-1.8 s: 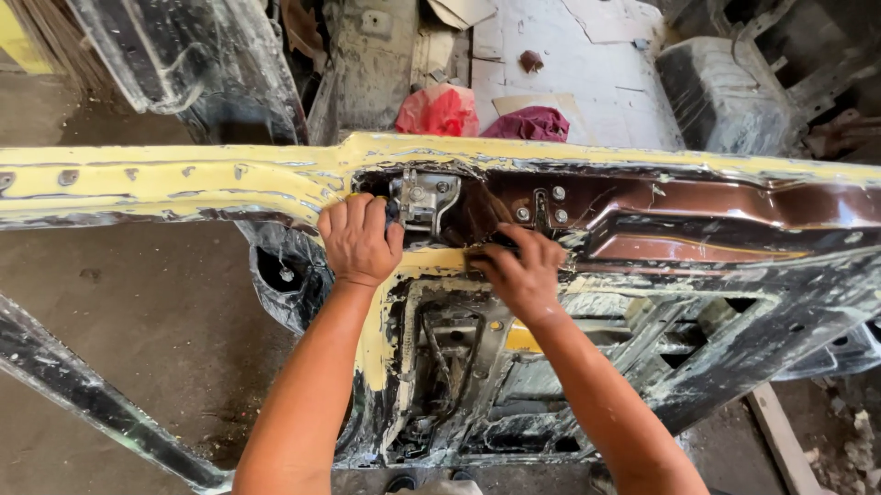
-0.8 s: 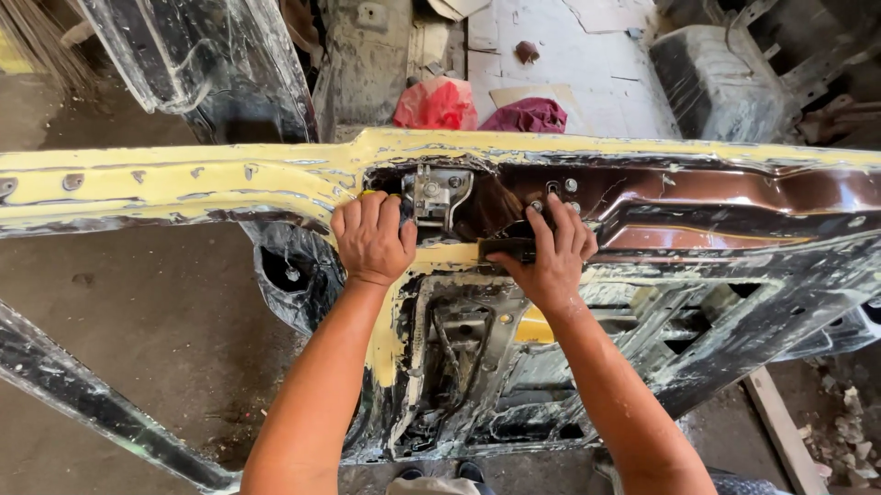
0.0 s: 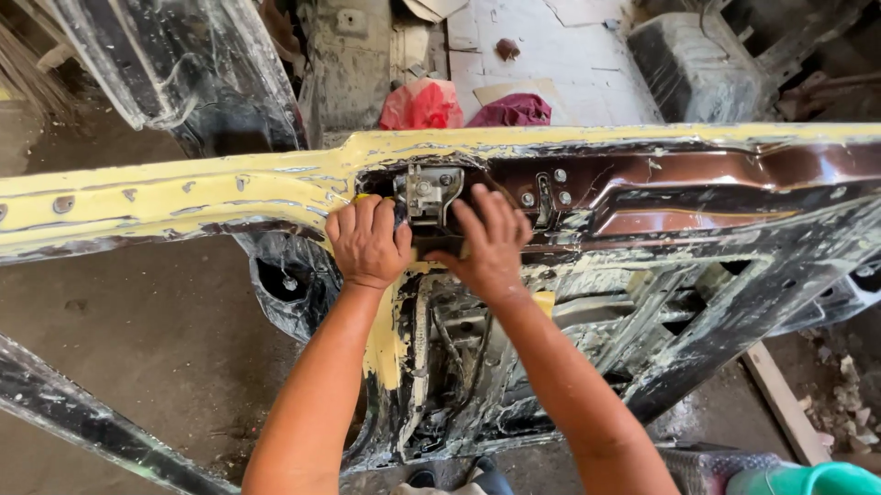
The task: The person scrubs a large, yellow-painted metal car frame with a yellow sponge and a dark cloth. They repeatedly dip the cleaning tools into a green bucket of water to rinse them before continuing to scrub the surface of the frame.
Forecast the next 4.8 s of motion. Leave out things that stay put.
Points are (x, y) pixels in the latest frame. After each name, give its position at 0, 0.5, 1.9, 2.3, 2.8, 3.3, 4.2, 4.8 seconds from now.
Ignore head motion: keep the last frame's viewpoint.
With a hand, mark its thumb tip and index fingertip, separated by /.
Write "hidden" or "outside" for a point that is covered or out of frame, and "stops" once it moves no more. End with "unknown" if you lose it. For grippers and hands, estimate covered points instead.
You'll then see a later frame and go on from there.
dark grey sandpaper piece: (439, 249) (438, 247) (516, 248) (518, 247) (503, 247) (512, 248) (509, 249) (502, 250)
right hand: (429, 259)/(460, 202) (429, 259)/(455, 200) (481, 277)/(517, 244) (463, 277)/(506, 242) (440, 280)/(490, 244) (463, 280)/(503, 241) (453, 275)/(504, 242) (461, 280)/(494, 243)

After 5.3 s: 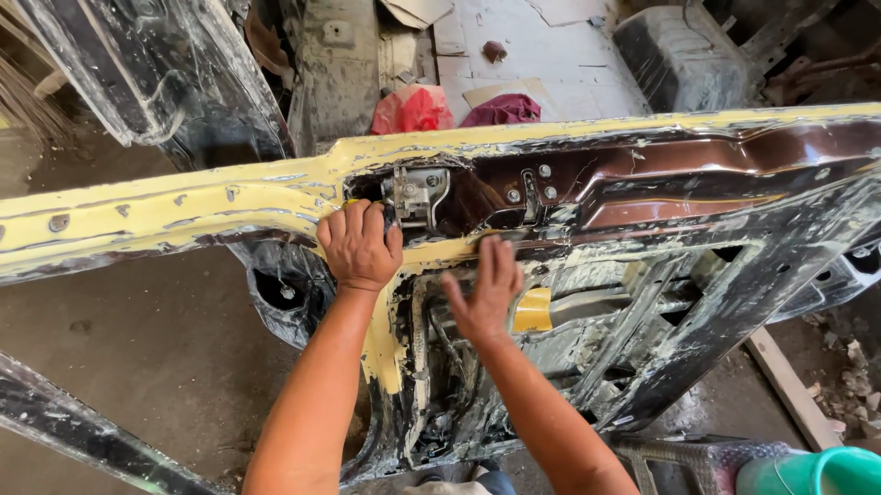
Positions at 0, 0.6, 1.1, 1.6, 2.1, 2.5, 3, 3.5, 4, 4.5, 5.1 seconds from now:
dark grey sandpaper piece: (496, 245) (516, 241) (468, 244) (514, 235) (490, 240) (483, 239) (469, 242) (509, 239) (464, 247) (475, 249) (474, 249)
right hand: (446, 277)/(491, 239) (474, 265)/(511, 235) (434, 291)/(459, 245) (474, 265)/(507, 232) (444, 271)/(490, 234) (436, 274)/(480, 238) (441, 280)/(468, 240) (463, 265)/(505, 234) (426, 288)/(456, 248) (460, 267)/(472, 247) (464, 266)/(461, 250)

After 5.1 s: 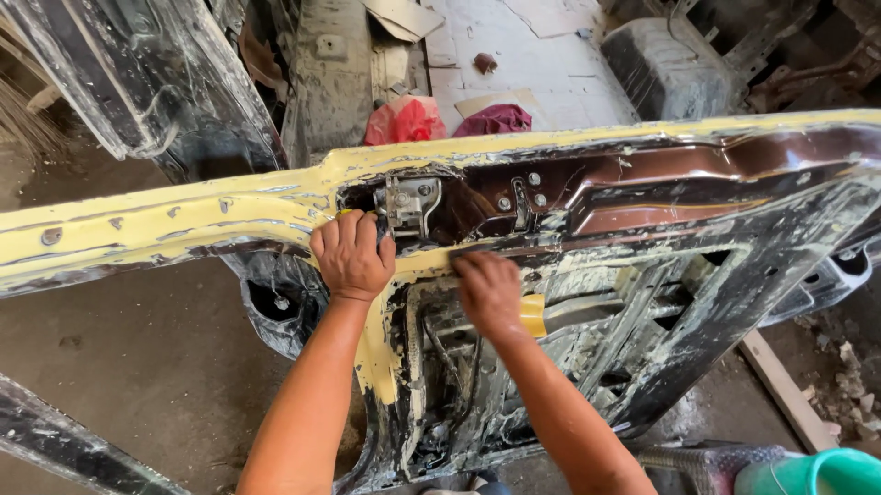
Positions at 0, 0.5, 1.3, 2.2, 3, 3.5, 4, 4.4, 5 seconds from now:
dark grey sandpaper piece: (469, 257) (498, 252) (469, 257) (471, 258) (412, 265) (412, 259) (414, 264) (411, 258) (392, 259)
left hand: (387, 234)/(372, 216) (389, 232)/(373, 215) (388, 235)/(372, 217) (387, 236)/(373, 217) (388, 235)/(372, 218) (388, 235)/(373, 216) (390, 236)/(373, 218) (389, 236)/(374, 220) (364, 228)/(350, 221)
right hand: (460, 275)/(457, 259) (491, 267)/(489, 252) (470, 267)/(465, 256) (471, 268)/(466, 256) (412, 290)/(399, 279) (393, 301)/(400, 271) (393, 312)/(403, 267) (383, 316)/(394, 272) (375, 309)/(379, 266)

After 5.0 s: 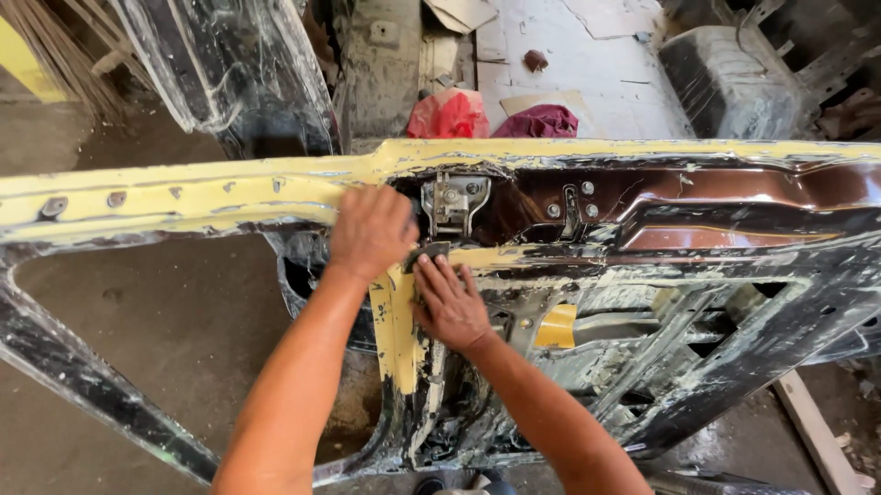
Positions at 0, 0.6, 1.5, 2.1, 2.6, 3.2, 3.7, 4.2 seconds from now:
yellow and dark grey cloth: (402, 214) (471, 252) (399, 244) (521, 269) (608, 335) outside outside outside
dark grey sandpaper piece: (431, 253) (536, 258) (499, 259) (544, 280) (640, 344) outside outside outside
left hand: (409, 220)/(395, 211) (489, 263)/(488, 256) (410, 263)/(414, 255) (536, 273)/(528, 260) (588, 311)/(607, 302) outside outside outside
right hand: (409, 301)/(418, 258) (523, 290)/(530, 262) (503, 279)/(499, 261) (555, 292)/(557, 279) (644, 355)/(642, 339) outside outside outside

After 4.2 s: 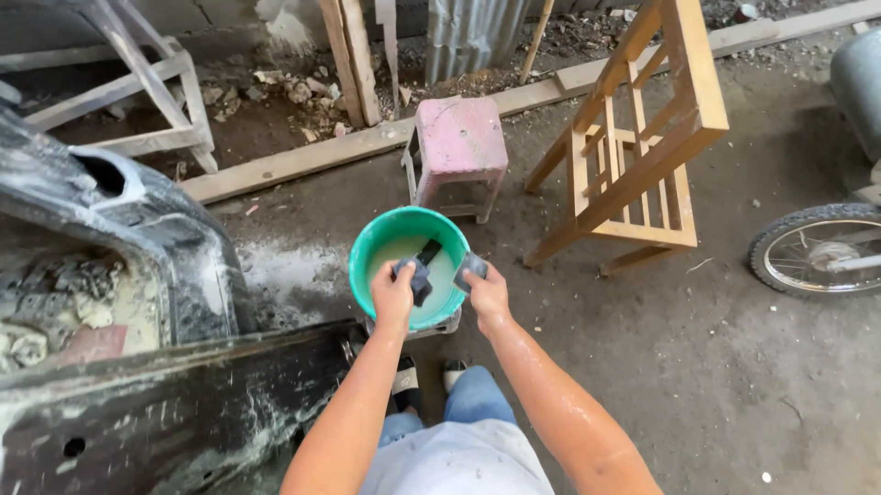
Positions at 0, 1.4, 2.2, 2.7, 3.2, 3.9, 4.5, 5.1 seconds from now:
dark grey sandpaper piece: (471, 269) (384, 275) (384, 275) (383, 277) (391, 251) (384, 280) (387, 276) (377, 273)
left hand: (410, 264)/(412, 267) (383, 280)/(377, 279) (383, 279)/(385, 275) (381, 280)/(381, 274) (385, 263)/(390, 256) (382, 283)/(381, 279) (386, 278)/(385, 273) (378, 278)/(377, 273)
right hand: (465, 270)/(464, 260) (421, 305)/(417, 300) (416, 272)/(410, 265) (407, 292)/(411, 286) (415, 253)/(413, 247) (420, 276)/(421, 269) (426, 277)/(421, 274) (416, 256)/(421, 243)

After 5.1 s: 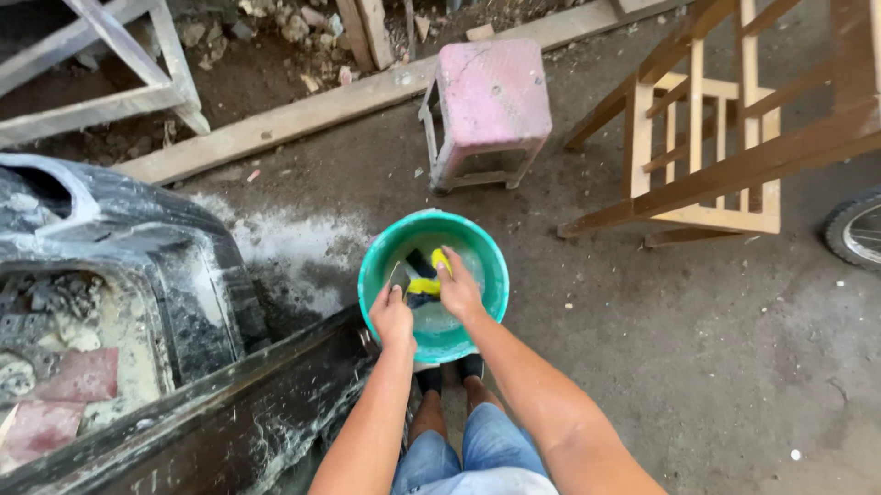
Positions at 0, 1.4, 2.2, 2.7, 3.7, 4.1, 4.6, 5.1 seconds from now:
yellow and dark grey cloth: (428, 281) (446, 282) (424, 282) outside outside outside outside outside
dark grey sandpaper piece: (395, 278) (404, 268) (369, 320) outside outside outside outside outside
left hand: (397, 286)/(395, 277) (409, 280)/(404, 269) (367, 330)/(355, 320) outside outside outside outside outside
right hand: (443, 262)/(449, 243) (462, 256)/(455, 256) (417, 257)/(408, 261) outside outside outside unknown

